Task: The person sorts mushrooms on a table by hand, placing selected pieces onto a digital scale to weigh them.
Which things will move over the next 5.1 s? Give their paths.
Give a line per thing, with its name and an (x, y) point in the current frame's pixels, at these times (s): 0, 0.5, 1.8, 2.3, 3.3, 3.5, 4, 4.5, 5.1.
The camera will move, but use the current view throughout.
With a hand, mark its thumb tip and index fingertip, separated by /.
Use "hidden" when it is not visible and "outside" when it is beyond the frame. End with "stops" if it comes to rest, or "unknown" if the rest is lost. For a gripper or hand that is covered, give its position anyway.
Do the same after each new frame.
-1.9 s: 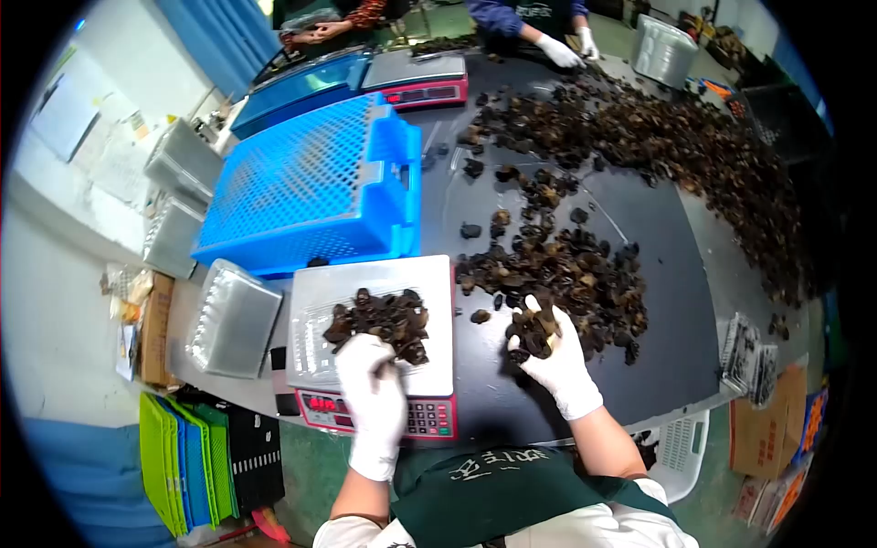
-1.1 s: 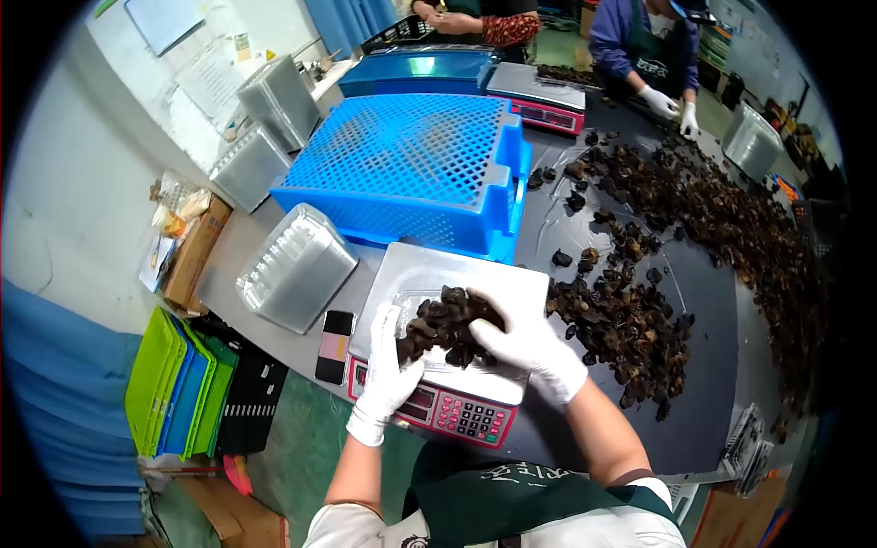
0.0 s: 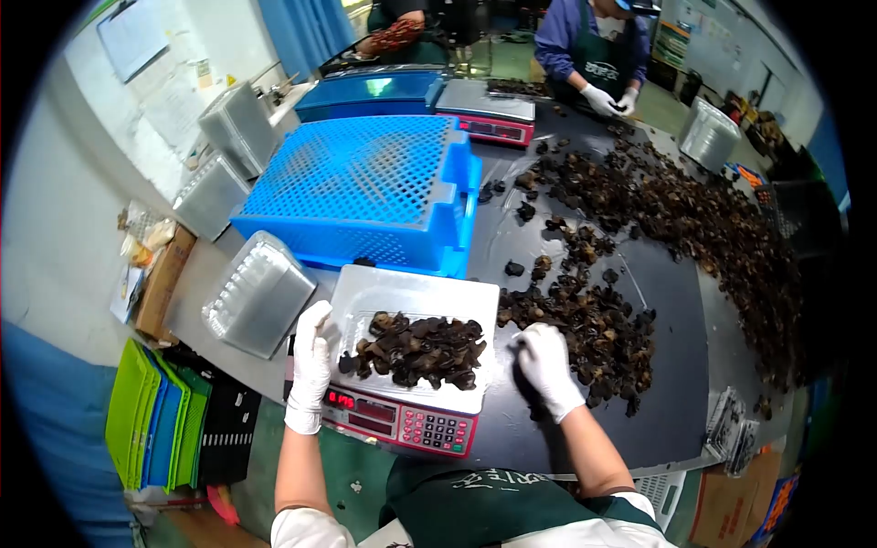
clear plastic tray: (414, 349) (414, 349) (411, 279) (374, 193) (337, 145) stops
clear plastic tray: hidden hidden hidden hidden (267, 296) (258, 297) (397, 337) (417, 347) (417, 347)
handful of dark mushrooms: (411, 349) (411, 349) (410, 278) (373, 189) (337, 144) stops
left hand: (334, 343)/(330, 307) (333, 369)/(332, 350) (337, 306)/(339, 297) (318, 228)/(317, 217) (249, 298)/(249, 299) (241, 290)/(241, 296) (368, 383)/(376, 374) (500, 443)/(506, 412) (545, 414)/(554, 377)
right hand: (524, 346)/(519, 339) (518, 311)/(519, 303) (487, 295)/(482, 269) (469, 232)/(461, 223) (607, 379)/(601, 369) (613, 393)/(607, 383) (566, 364)/(566, 350) (505, 343)/(512, 334) (558, 412)/(576, 377)

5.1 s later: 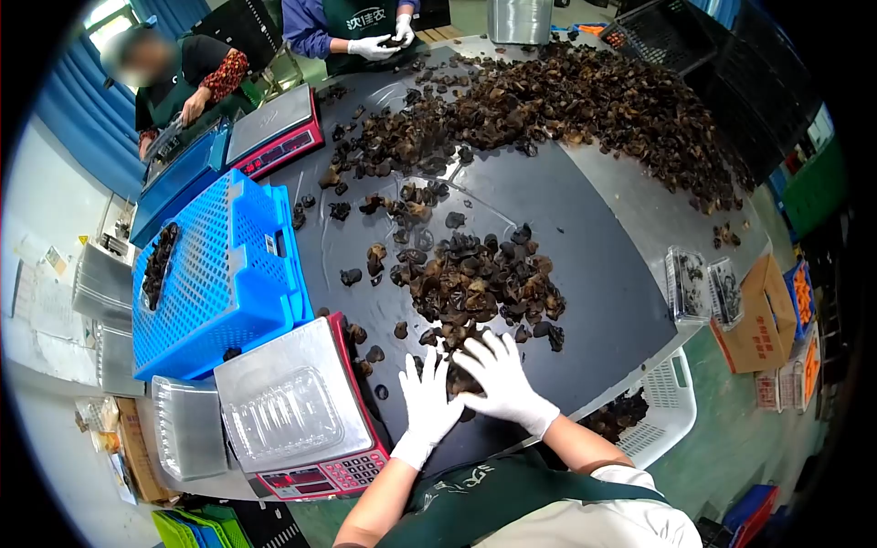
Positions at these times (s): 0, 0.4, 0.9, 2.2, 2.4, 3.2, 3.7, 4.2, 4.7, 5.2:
handful of dark mushrooms: (462, 377) (468, 408) (461, 399) (465, 402) (456, 405) (435, 369) (277, 417) (299, 409) stops
left hand: (461, 398)/(445, 359) (444, 451)/(417, 408) (470, 416)/(425, 361) (470, 439)/(427, 377) (462, 427)/(440, 385) (285, 420)/(276, 404) (273, 415)/(240, 398) (252, 417)/(226, 404) (450, 451)/(419, 407) (454, 416)/(443, 373)
right hand: (462, 397)/(459, 356) (506, 425)/(507, 400) (477, 414)/(466, 370) (482, 425)/(476, 372) (470, 413)/(442, 381) (423, 343)/(411, 341) (296, 424)/(265, 395) (349, 365)/(345, 320) (436, 399)/(421, 386) (461, 414)/(451, 379)

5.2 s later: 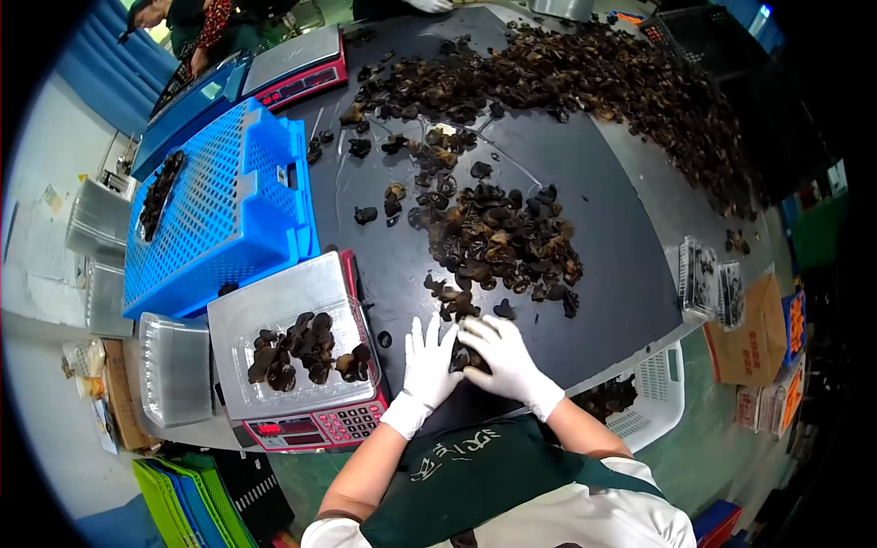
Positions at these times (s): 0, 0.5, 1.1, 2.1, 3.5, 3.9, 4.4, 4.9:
left hand: (459, 373)/(453, 325) (442, 339)/(444, 309) (444, 315)/(441, 300) (454, 380)/(458, 363) (192, 392)/(183, 368) (352, 386)/(323, 325) (346, 386)/(324, 335) (281, 370)/(268, 356)
right hand: (469, 370)/(463, 332) (482, 383)/(499, 326) (496, 327)/(493, 315) (466, 356)/(462, 350) (504, 408)/(499, 394) (446, 324)/(434, 308) (427, 308)/(424, 299) (444, 294)/(442, 284)

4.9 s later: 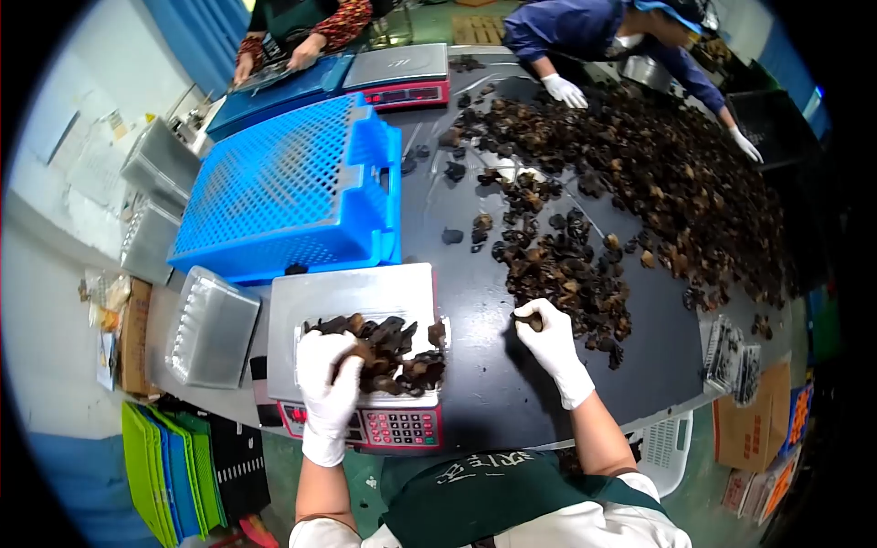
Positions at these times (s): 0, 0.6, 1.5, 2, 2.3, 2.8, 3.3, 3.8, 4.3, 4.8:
small bunch of dark mushrooms: hidden hidden hidden hidden hidden hidden hidden hidden (609, 344) (605, 371)
left hand: (359, 361)/(353, 345) (330, 377)/(318, 347) (402, 380)/(371, 325) (401, 382)/(366, 326) (393, 373)/(371, 329) (370, 365)/(369, 344) (354, 348)/(355, 342) (546, 465)/(565, 442) (521, 432)/(531, 403) (535, 378)/(544, 356)
right hand: (520, 324)/(521, 315) (425, 371)/(413, 337) (388, 359)/(399, 349) (469, 346)/(475, 348) (490, 324)/(502, 334) (403, 344)/(399, 326) (571, 367)/(569, 394) (615, 453)/(603, 457) (606, 351)/(626, 332) (624, 355)/(600, 350)

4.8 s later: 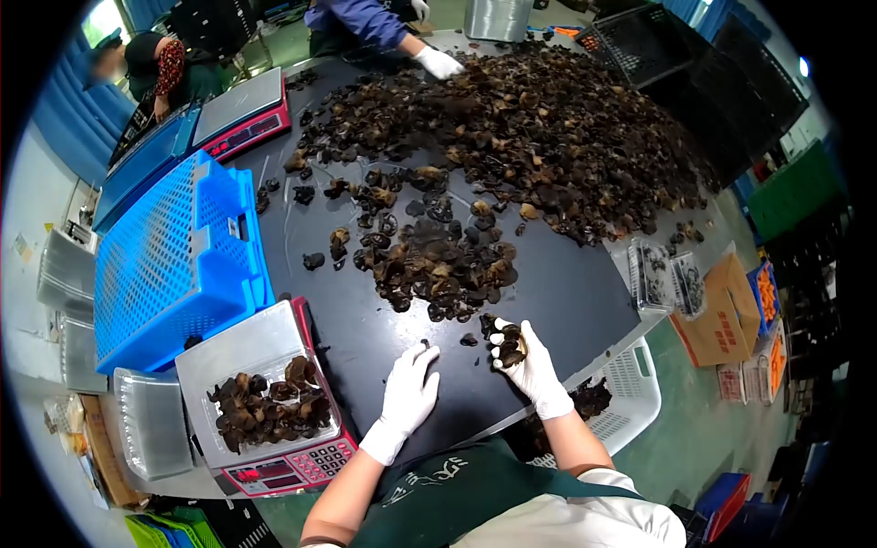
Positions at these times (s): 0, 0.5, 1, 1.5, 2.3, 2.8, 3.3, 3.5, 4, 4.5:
clear plastic tray: (269, 403) (269, 403) (269, 403) (269, 403) (269, 403) (269, 403) (269, 403) (269, 403) (253, 390) (178, 287)
handful of dark mushrooms: (263, 406) (263, 406) (263, 406) (263, 406) (263, 406) (263, 406) (263, 406) (263, 406) (248, 390) (177, 284)
small bunch of dark mushrooms: (508, 344) (519, 350) (419, 370) (275, 408) (300, 395) (300, 395) (300, 395) (300, 395) (284, 374) (195, 263)
left hand: (434, 375)/(434, 351) (487, 339)/(499, 315) (363, 398)/(360, 392) (215, 421)/(211, 397) (219, 442)/(208, 425) (220, 444)/(208, 424) (215, 456)/(201, 436) (205, 466)/(190, 447) (220, 429)/(218, 422) (156, 349)/(154, 342)
right hand: (526, 321)/(498, 323) (540, 327)/(511, 324) (413, 356)/(403, 346) (282, 418)/(252, 387) (390, 367)/(385, 349) (473, 331)/(469, 308) (265, 414)/(230, 386) (318, 363)/(298, 334) (319, 392)/(303, 355) (233, 293)/(236, 264)

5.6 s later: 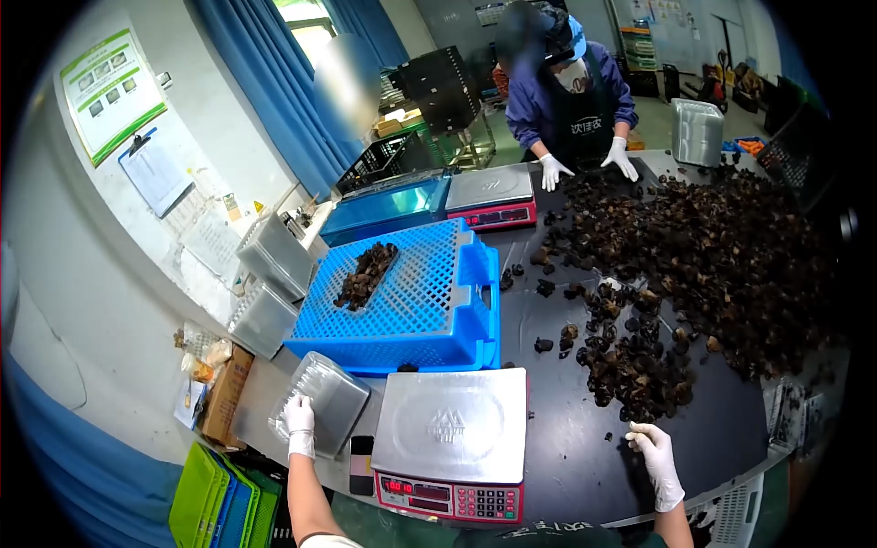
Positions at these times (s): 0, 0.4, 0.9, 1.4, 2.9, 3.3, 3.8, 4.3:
clear plastic tray: (322, 400) (419, 411) (452, 426) stops
left hand: (310, 399)/(309, 403) (402, 438)/(401, 437) (532, 457)/(540, 444) (622, 420)/(625, 395) (611, 450)/(607, 446) (614, 460)/(613, 457) (615, 482)/(621, 475) (584, 483)/(589, 472)
right hand: (636, 436)/(630, 427) (635, 440)/(633, 432) (671, 362)/(679, 349) (632, 452)/(634, 436) (632, 475)/(635, 471) (656, 460)/(655, 456) (680, 474)/(682, 478) (640, 459)/(641, 458)

